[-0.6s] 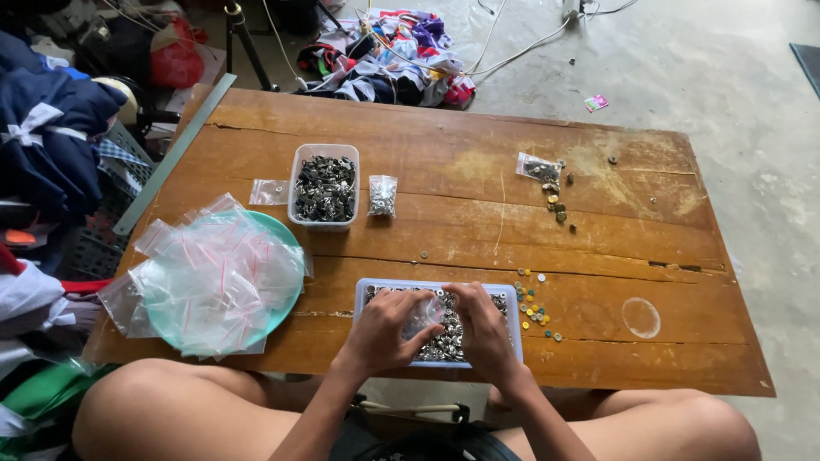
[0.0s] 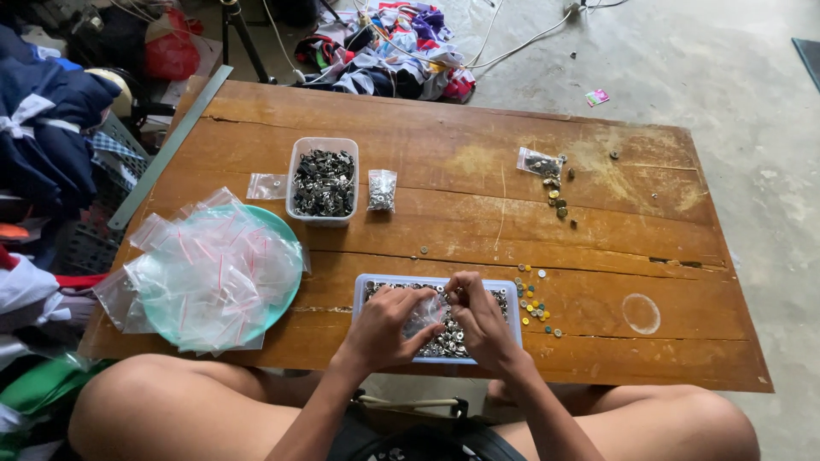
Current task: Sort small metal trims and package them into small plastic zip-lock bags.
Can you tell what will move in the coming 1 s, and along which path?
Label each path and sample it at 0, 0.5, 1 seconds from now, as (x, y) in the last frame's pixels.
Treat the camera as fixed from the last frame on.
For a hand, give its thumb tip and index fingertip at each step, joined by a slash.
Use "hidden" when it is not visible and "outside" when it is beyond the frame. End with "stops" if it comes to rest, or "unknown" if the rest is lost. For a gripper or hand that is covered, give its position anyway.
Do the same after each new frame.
right hand: (460, 301)/(446, 291) (449, 297)/(431, 281) (432, 293)/(419, 280)

